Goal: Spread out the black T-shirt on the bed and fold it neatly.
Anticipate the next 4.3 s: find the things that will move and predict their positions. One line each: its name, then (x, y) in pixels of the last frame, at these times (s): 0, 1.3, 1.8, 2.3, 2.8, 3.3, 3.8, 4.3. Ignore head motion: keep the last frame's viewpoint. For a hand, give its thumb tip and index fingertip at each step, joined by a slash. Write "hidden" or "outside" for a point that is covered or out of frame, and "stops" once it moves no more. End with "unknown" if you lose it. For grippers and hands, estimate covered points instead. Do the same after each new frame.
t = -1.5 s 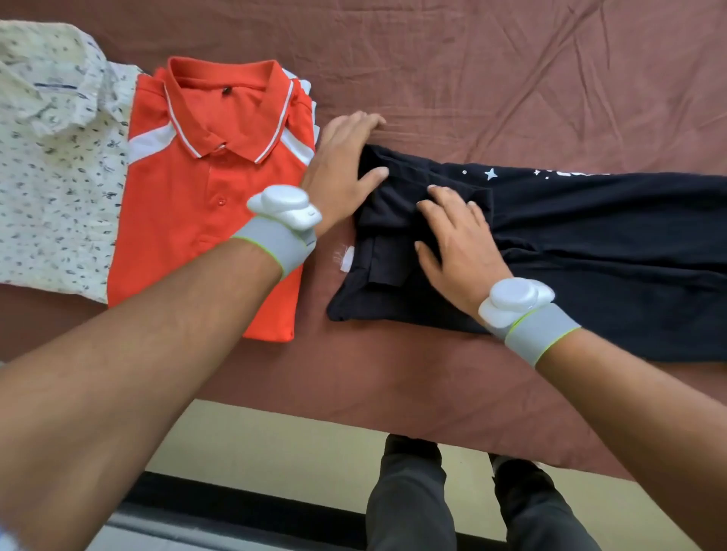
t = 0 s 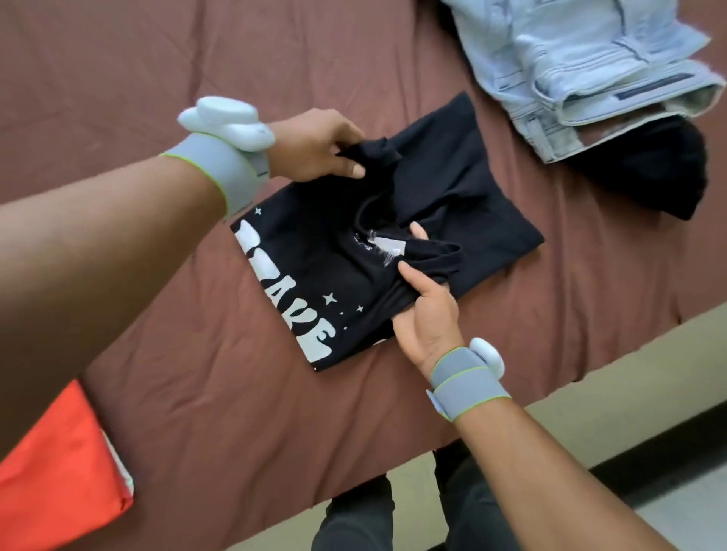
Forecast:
black printed T-shirt: (381, 233) (380, 231) (358, 258) (309, 276) (85, 308) (108, 344) (98, 340) (30, 393)
left hand: (365, 166)/(359, 159) (298, 226)/(287, 230) (271, 292)/(271, 281) (199, 346)/(189, 293) outside outside outside (235, 314)/(214, 278)
right hand: (404, 261)/(414, 227) (365, 298)/(418, 276) (355, 324)/(374, 289) (268, 359)/(274, 299) outside (35, 476)/(38, 409) outside (241, 328)/(264, 272)

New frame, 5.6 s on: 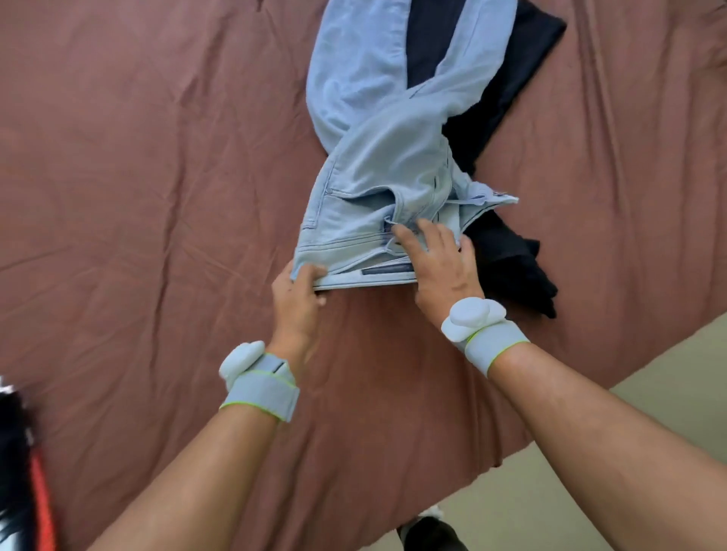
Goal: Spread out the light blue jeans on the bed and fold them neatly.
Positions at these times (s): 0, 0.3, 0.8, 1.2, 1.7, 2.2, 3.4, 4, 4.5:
light blue jeans: (392, 142) (239, 234) (165, 325) (183, 320) (160, 378) (190, 336) (110, 352) (137, 433) (218, 398)
left hand: (315, 272)/(313, 271) (114, 392)/(117, 386) (121, 440)/(102, 422) (94, 445)/(85, 426) (104, 399)/(82, 366) (138, 360)/(130, 359) (248, 363)/(234, 340) (149, 454)/(149, 448) (264, 341)/(253, 322)
right hand: (423, 276)/(395, 229) (254, 386)/(225, 367) (271, 378)/(286, 339) (320, 400)/(335, 379) (255, 443)/(296, 382) (276, 188)/(277, 182) (268, 287)/(306, 269) (278, 459)/(283, 455) (293, 354)/(310, 330)

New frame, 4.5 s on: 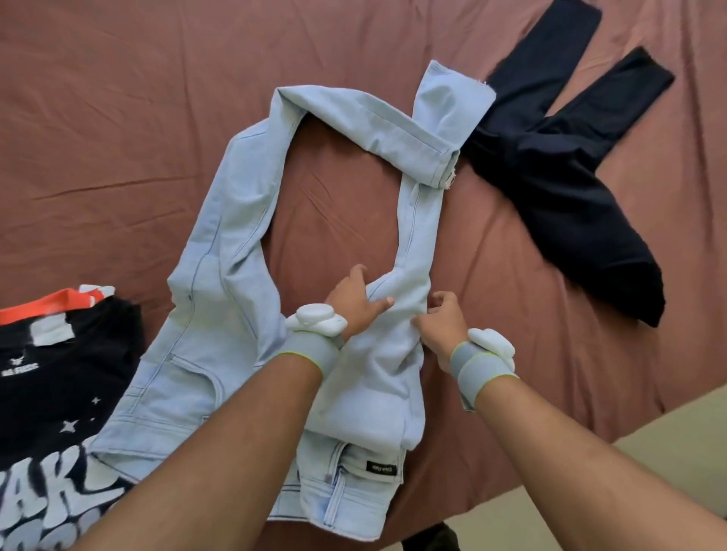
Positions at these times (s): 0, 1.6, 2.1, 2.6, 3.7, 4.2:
light blue jeans: (363, 341) (331, 306) (307, 340) (299, 357) (286, 370) (286, 366)
left hand: (391, 299)/(372, 281) (337, 217)/(311, 182) (247, 389)/(233, 347) (178, 471)/(207, 415) (209, 465)/(220, 423) (196, 452)/(207, 430)
right hand: (412, 317)/(426, 299) (449, 125)/(483, 94) (326, 344)/(336, 310) outside/(282, 482) (270, 480)/(284, 486) (284, 540)/(284, 487)

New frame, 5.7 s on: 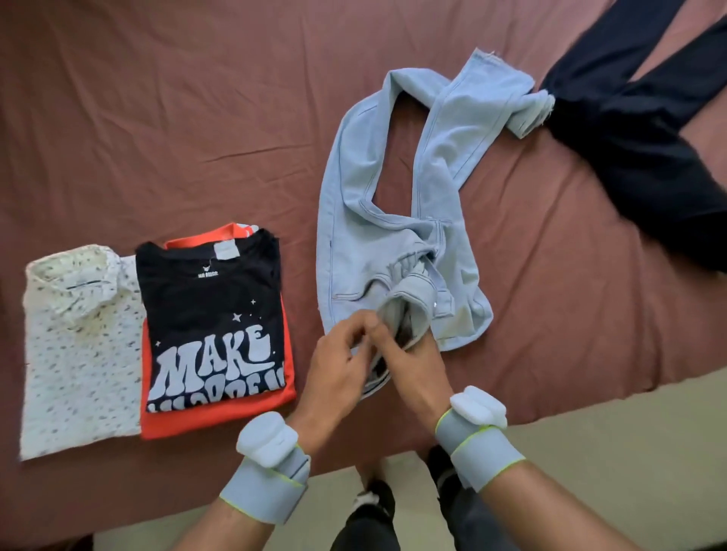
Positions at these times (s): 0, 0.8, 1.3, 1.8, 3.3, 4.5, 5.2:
light blue jeans: (398, 239) (426, 206) (439, 191) (426, 222) (411, 237) (410, 272) (424, 272)

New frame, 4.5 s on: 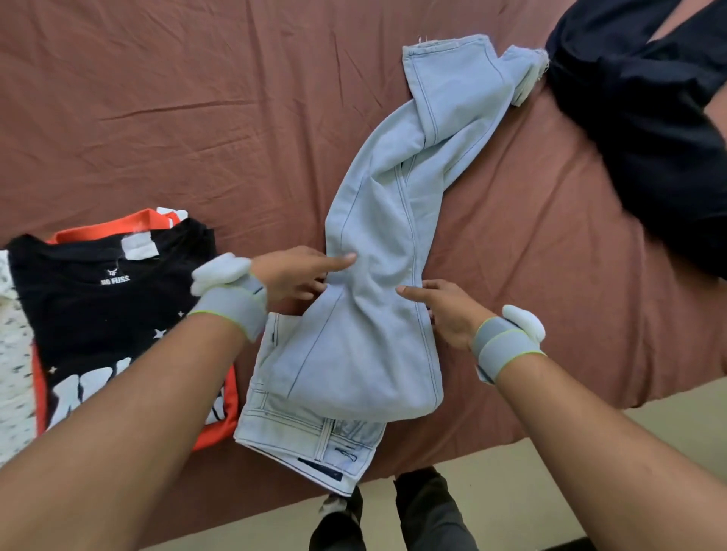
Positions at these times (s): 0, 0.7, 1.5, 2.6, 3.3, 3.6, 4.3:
light blue jeans: (381, 278) (397, 291) (390, 292) (398, 279) (392, 266) (409, 221) (428, 180)
left hand: (359, 254)/(346, 271) (376, 258)/(400, 292) (410, 199)/(398, 178) (452, 78)/(445, 83) (392, 63)/(386, 63) (487, 44)/(496, 36) outside/(499, 13)
right hand: (389, 287)/(401, 288) (414, 335)/(401, 300) (414, 188)/(431, 171) (556, 123)/(572, 111) (528, 96)/(531, 79) (485, 63)/(476, 52) outside

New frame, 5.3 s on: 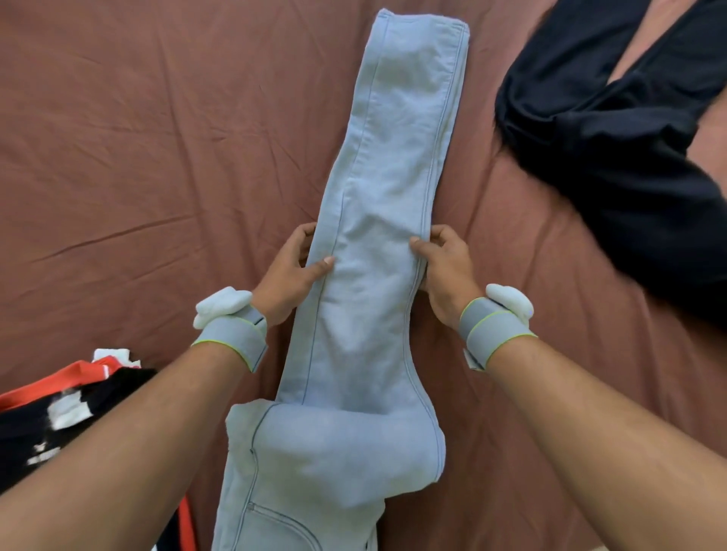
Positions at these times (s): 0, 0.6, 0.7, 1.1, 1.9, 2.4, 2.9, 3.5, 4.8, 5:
light blue jeans: (363, 307) (354, 337) (350, 340) (354, 308) (326, 380) (312, 404) (318, 395) (347, 335) (368, 275) (366, 276)
left hand: (332, 264)/(329, 234) (329, 299)/(328, 292) (335, 280)/(336, 278) (364, 149)/(345, 118) (252, 539)/(247, 482) outside/(232, 525) (255, 445)/(243, 392) (315, 290)/(315, 286) (316, 332)/(286, 311) (302, 392)/(287, 371)
right hand: (409, 242)/(412, 239) (399, 283)/(433, 271) (398, 284)/(418, 274) (430, 176)/(443, 145) (335, 503)/(415, 455) outside/(379, 526) (352, 465)/(418, 441) (387, 303)/(400, 293) (389, 350)/(445, 334) (366, 408)/(408, 383)

